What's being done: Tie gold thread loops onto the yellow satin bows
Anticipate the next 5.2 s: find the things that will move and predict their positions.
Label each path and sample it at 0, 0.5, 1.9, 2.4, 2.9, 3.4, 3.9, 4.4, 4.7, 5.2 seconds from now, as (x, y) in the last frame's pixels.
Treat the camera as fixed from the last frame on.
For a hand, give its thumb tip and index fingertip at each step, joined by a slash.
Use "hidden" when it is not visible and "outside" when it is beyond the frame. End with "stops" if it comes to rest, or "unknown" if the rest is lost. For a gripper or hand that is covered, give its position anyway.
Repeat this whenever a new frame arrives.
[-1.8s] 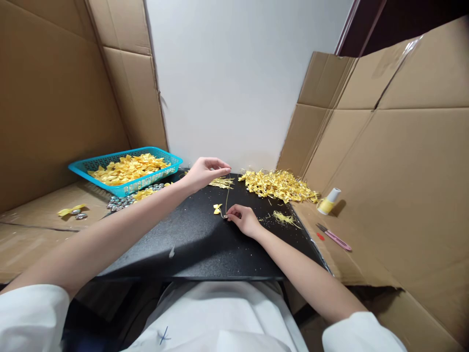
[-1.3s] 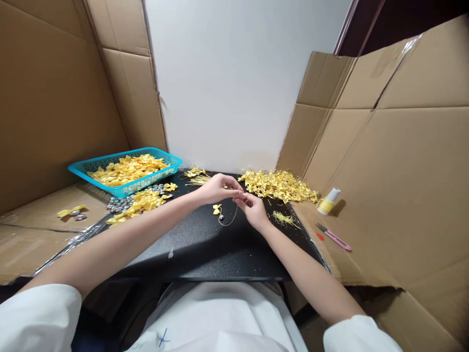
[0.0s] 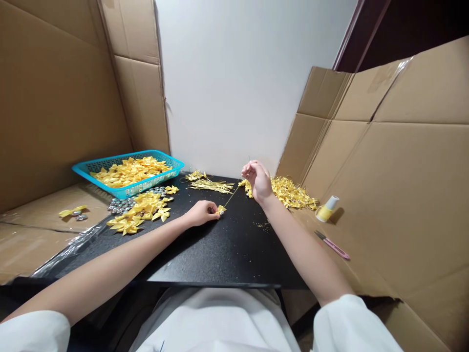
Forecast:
yellow satin bow: (221, 209) (229, 199) (244, 157) (244, 158) (241, 164) (235, 156) (236, 168) (230, 193) (235, 202) (241, 202)
small silver bell: (222, 216) (226, 210) (237, 204) (239, 197) (233, 202) (234, 203) (235, 204) hidden hidden hidden
gold thread: (233, 194) (240, 202) (240, 191) (240, 184) (236, 189) (236, 188) (236, 188) (245, 176) (246, 185) (254, 186)
left hand: (223, 216)/(217, 216) (228, 199)/(226, 200) (240, 158)/(239, 162) (237, 162)/(237, 163) (238, 168)/(237, 170) (230, 159)/(230, 160) (233, 168)/(234, 170) (231, 192)/(230, 194) (234, 202)/(233, 203) (239, 198)/(235, 198)
right hand: (251, 161)/(250, 171) (257, 182)/(257, 194) (251, 167)/(249, 181) (249, 167)/(244, 179) (246, 169)/(236, 173) (237, 168)/(241, 157) (236, 165)/(234, 167) (256, 144)/(255, 148) (267, 142)/(268, 146) (276, 157)/(280, 158)

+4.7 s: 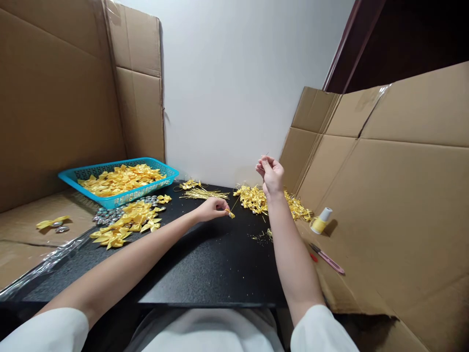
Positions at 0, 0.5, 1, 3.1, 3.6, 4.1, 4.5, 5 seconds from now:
yellow satin bow: (229, 213) (234, 212) (235, 217) (241, 230) (237, 227) (238, 229) (238, 234) (236, 217)
gold thread: (241, 196) (249, 197) (250, 200) (251, 210) (250, 210) (251, 210) (252, 212) (252, 203)
left hand: (228, 213)/(228, 214) (234, 209)/(230, 209) (237, 216)/(230, 212) (241, 234)/(242, 226) (240, 234)/(241, 228) (241, 234)/(245, 230) (241, 240)/(244, 235) (241, 222)/(238, 219)
right hand: (262, 154)/(263, 158) (271, 169)/(275, 170) (275, 171)/(276, 174) unknown

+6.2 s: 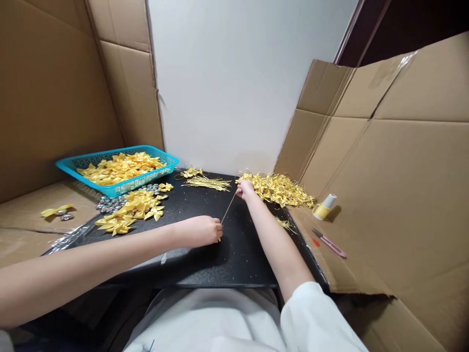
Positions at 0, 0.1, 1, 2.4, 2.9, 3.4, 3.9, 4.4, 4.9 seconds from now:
gold thread: (229, 205) (227, 208) (226, 214) (223, 222) stops
left hand: (219, 240)/(213, 241) (220, 244)/(214, 242) (224, 248)/(216, 250) unknown

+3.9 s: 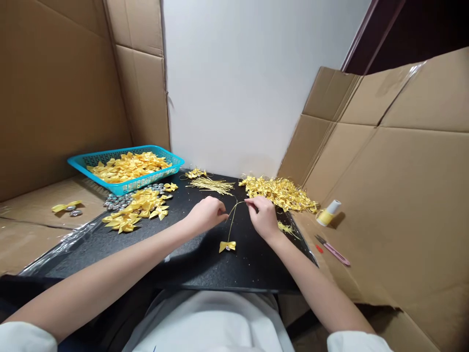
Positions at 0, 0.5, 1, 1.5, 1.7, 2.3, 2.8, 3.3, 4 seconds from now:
gold thread: (237, 203) (234, 208) (232, 209) (235, 212) (234, 213) (235, 212) (235, 215) (233, 219) (234, 222)
left hand: (225, 216)/(224, 218) (227, 224)/(225, 230) (232, 220)/(226, 223) (237, 218)/(235, 217) (238, 216)/(234, 216) (235, 213)/(231, 212) (237, 217)/(234, 216) (233, 215)/(232, 213) (234, 217)/(235, 216)
right hand: (249, 203)/(243, 205) (247, 209)/(240, 209) (241, 215)/(238, 215) (236, 212)/(241, 214) (236, 213)/(242, 214) (237, 215)/(242, 213) (237, 214)/(242, 214) (232, 220)/(236, 221) (238, 218)/(235, 225)

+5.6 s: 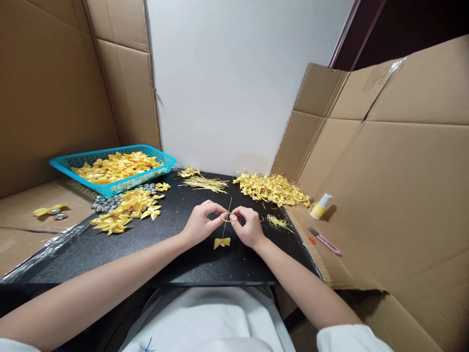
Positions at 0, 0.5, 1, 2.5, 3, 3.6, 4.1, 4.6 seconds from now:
yellow satin bow: (222, 242) (222, 242) (226, 227) (226, 219) (225, 217) (224, 217) stops
gold thread: (228, 214) (228, 214) (230, 206) stops
left hand: (227, 215)/(227, 218) (221, 241)/(221, 234) (226, 231)/(220, 229) (231, 221)/(224, 220) (228, 220)/(221, 216) (224, 221)/(221, 219) (225, 223)/(221, 222) (229, 223)/(219, 217)

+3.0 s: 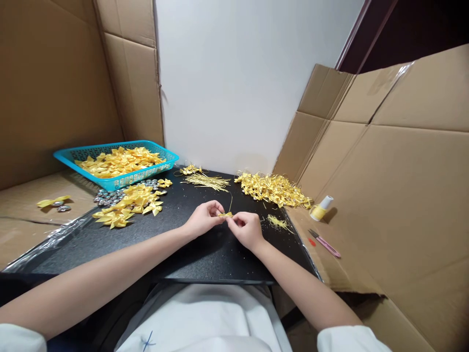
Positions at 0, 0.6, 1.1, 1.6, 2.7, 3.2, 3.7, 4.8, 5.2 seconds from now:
yellow satin bow: (226, 215) (225, 215) (223, 218) (223, 217) (219, 209) (218, 201) (217, 190) (221, 207) (220, 208)
gold thread: (231, 202) (230, 202) (231, 203) (231, 202) (233, 213) (236, 219) (239, 209) (252, 221) (244, 221)
gold thread: hidden hidden hidden hidden (239, 215) (239, 245) (260, 232) hidden hidden
left hand: (229, 219)/(222, 214) (225, 219)/(222, 218) (226, 221)/(222, 220) (229, 222)/(220, 215) (221, 212)/(219, 209) (220, 204)/(218, 201) (216, 194)/(217, 189) (220, 211)/(224, 207) (220, 212)/(224, 209)
right hand: (228, 219)/(230, 226) (229, 218)/(225, 221) (227, 220)/(227, 223) (227, 214)/(229, 219) (241, 219)/(240, 216) (251, 235)/(249, 224) (263, 232)/(258, 228) (284, 236)/(283, 239) (275, 231)/(273, 233)

